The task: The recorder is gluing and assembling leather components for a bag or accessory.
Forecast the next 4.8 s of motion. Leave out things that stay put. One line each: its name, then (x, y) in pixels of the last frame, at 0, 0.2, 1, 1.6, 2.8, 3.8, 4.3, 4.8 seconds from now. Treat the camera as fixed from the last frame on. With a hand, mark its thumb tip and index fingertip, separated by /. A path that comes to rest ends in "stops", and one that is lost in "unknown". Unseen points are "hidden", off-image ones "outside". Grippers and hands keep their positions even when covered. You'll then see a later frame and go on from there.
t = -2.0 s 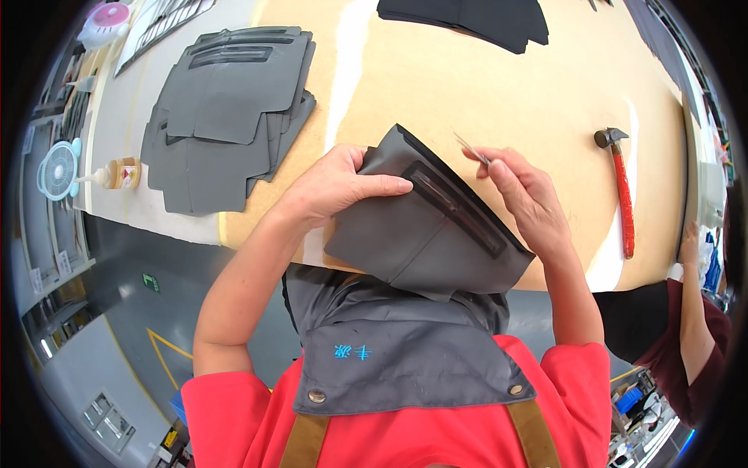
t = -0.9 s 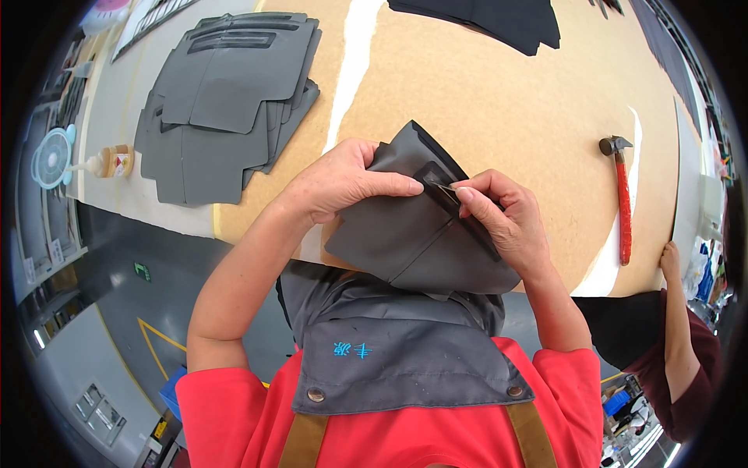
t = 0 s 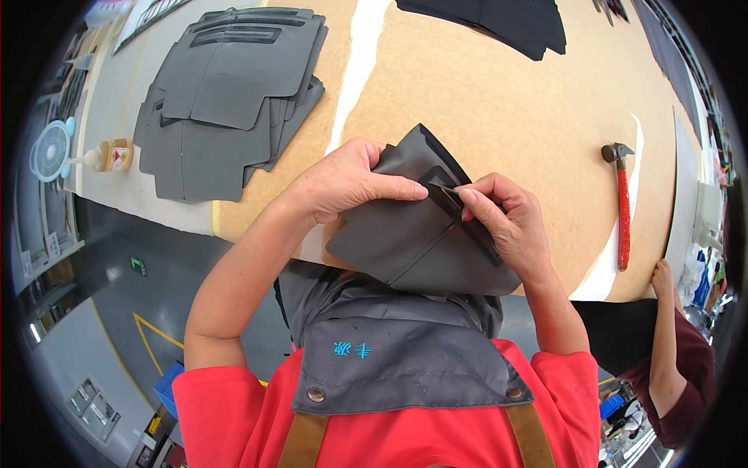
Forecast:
grey leather panel with zipper slot: (427, 229) (427, 229) (426, 229) (436, 230) (447, 246) stops
metal thread snips: (453, 190) (452, 190) (453, 190) (487, 193) (445, 219) stops
left hand: (425, 191)/(420, 184) (425, 191)/(420, 184) (423, 192)/(419, 183) (417, 174)/(411, 171) (409, 206)/(415, 202) stops

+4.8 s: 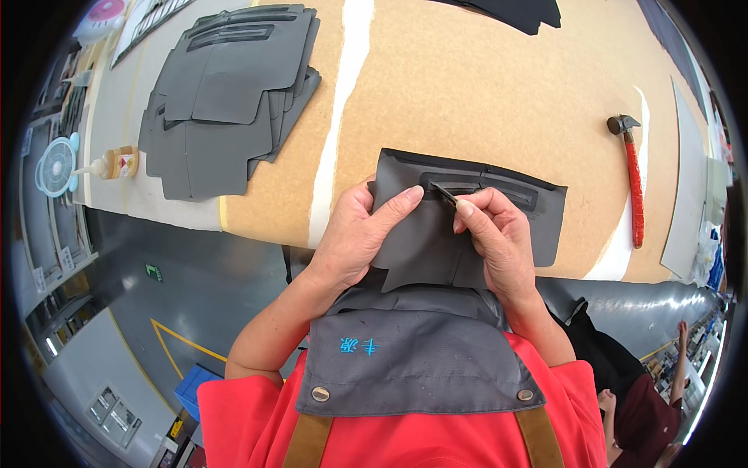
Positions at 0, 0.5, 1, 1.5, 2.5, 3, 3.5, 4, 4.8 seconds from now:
grey leather panel with zipper slot: (451, 229) (451, 229) (447, 230) (452, 227) (446, 217) (455, 246) (439, 204) stops
metal thread snips: (447, 195) (446, 195) (441, 197) (529, 91) (550, 47) stops
left hand: (415, 191)/(419, 185) (415, 191)/(419, 185) (410, 192)/(414, 186) (385, 188)/(383, 173) (345, 181)/(351, 156) (286, 192)/(356, 145) (363, 142)/(363, 131) (391, 168)/(372, 143) (372, 151)/(365, 154)

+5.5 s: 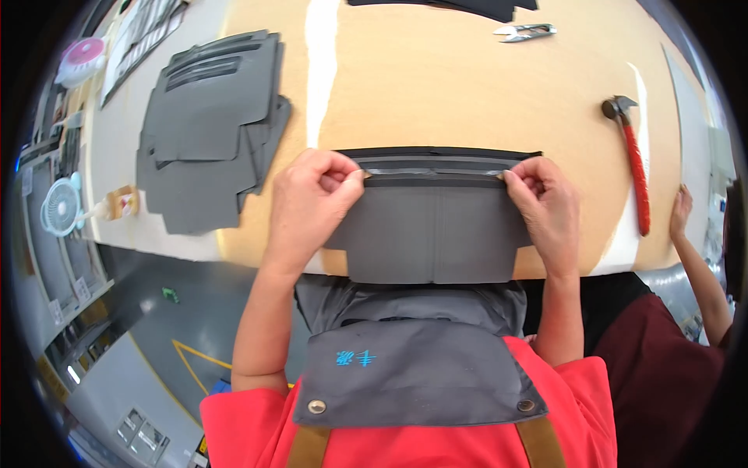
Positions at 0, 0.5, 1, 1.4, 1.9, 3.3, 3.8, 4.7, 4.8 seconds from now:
grey leather panel with zipper slot: (434, 218) (430, 218) (434, 216) (428, 217) (432, 214) (418, 232) (418, 229) stops
left hand: (353, 172)/(349, 173) (347, 174)/(342, 177) (356, 177)/(348, 171) (352, 172)/(338, 166) (360, 167)/(343, 161) (375, 193)/(368, 148) (369, 200)/(374, 181) (364, 201)/(379, 169) (361, 201)/(380, 170)
right hand: (511, 174)/(517, 181) (510, 174)/(516, 180) (513, 173)/(521, 181) (508, 169)/(519, 171) (509, 167)/(521, 168) (417, 139)/(428, 120) (408, 189)/(415, 173) (422, 189)/(400, 171) (423, 194)/(398, 171)

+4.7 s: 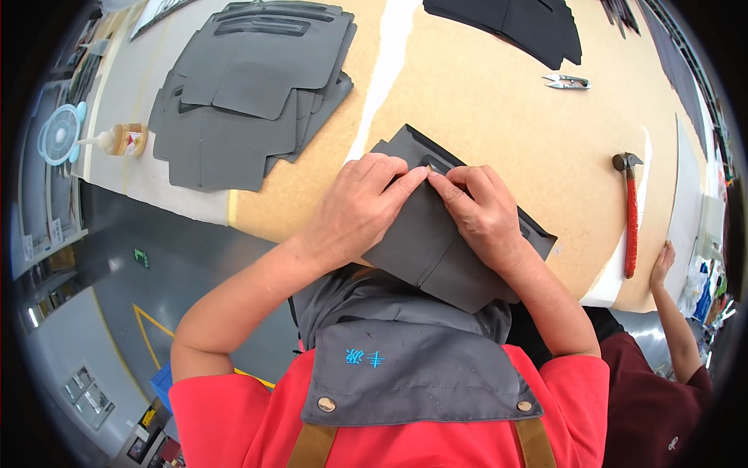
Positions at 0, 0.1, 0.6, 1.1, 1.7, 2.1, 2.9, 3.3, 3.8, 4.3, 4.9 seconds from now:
left hand: (396, 197)/(420, 170) (393, 196)/(421, 171) (368, 197)/(406, 174) (376, 195)/(409, 170) (390, 206)/(420, 175) (390, 203)/(419, 168) (401, 213)/(428, 180) (402, 214)/(432, 184) (408, 223)/(438, 192) (404, 228)/(439, 201) (415, 239)/(443, 211)
right hand: (451, 198)/(438, 176) (451, 202)/(437, 175) (446, 203)/(435, 173) (442, 200)/(431, 175) (459, 206)/(446, 187) (457, 201)/(453, 187) (464, 210)/(461, 192) (473, 219)/(456, 197) (470, 221)/(471, 208) (475, 226)/(461, 207) (478, 238)/(464, 210)

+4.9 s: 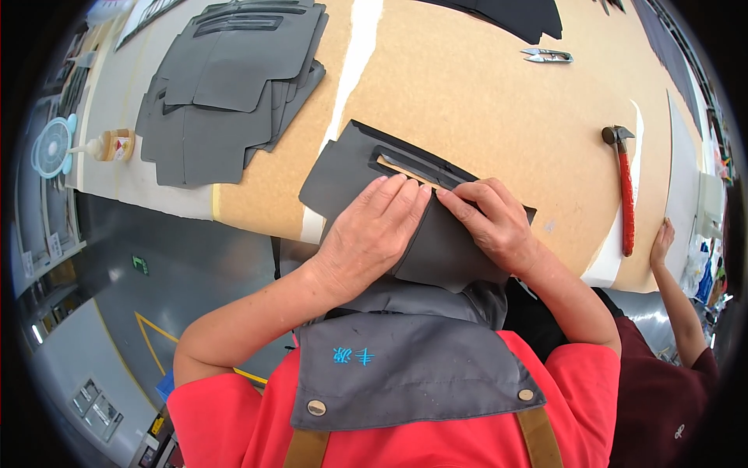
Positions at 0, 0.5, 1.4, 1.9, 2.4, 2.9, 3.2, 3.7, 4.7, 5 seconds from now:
grey leather panel with zipper slot: (421, 211) (416, 209) (413, 209) (411, 210) (410, 212) (405, 211) stops
left hand: (399, 222)/(425, 191) (397, 220)/(422, 183) (399, 220)/(424, 184) (411, 222)/(435, 186) (424, 231)/(447, 197) (428, 235)/(453, 201) (433, 238)/(463, 205) (437, 247)/(464, 211) (431, 248)/(454, 221) (433, 247)/(456, 222)
right hand: (465, 218)/(447, 189) (459, 211)/(438, 183) (465, 214)/(447, 189) (475, 213)/(460, 186) (477, 219)/(465, 196) (482, 218)/(475, 206) (487, 220)/(482, 205) (493, 233)/(485, 209) (491, 231)/(487, 212) (492, 234)/(485, 216)

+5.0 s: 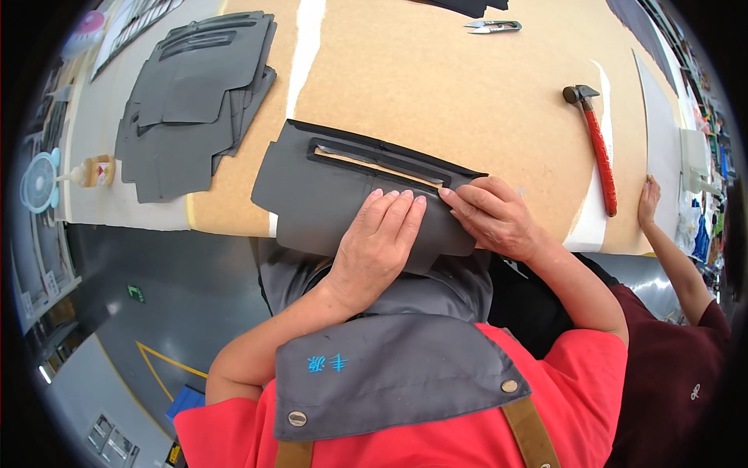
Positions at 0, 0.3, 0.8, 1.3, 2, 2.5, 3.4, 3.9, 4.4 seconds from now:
grey leather panel with zipper slot: (367, 201) (367, 202) (367, 196) (375, 165) (381, 117) (412, 128) (402, 133) (391, 138) (391, 136)
left hand: (400, 230)/(419, 201) (398, 229)/(418, 198) (394, 234)/(410, 201) (350, 169)/(371, 147) (308, 188)/(320, 168) (310, 191)/(312, 167) (329, 203)/(337, 167) (327, 207)/(334, 168) (321, 202)/(331, 168)
right hand: (461, 210)/(447, 191) (460, 213)/(446, 191) (438, 183)/(424, 164) (445, 132)/(443, 126) (393, 160)/(391, 152) (357, 167)/(364, 159) (368, 176)/(372, 164) (361, 175)/(355, 161) (376, 187)/(352, 167)

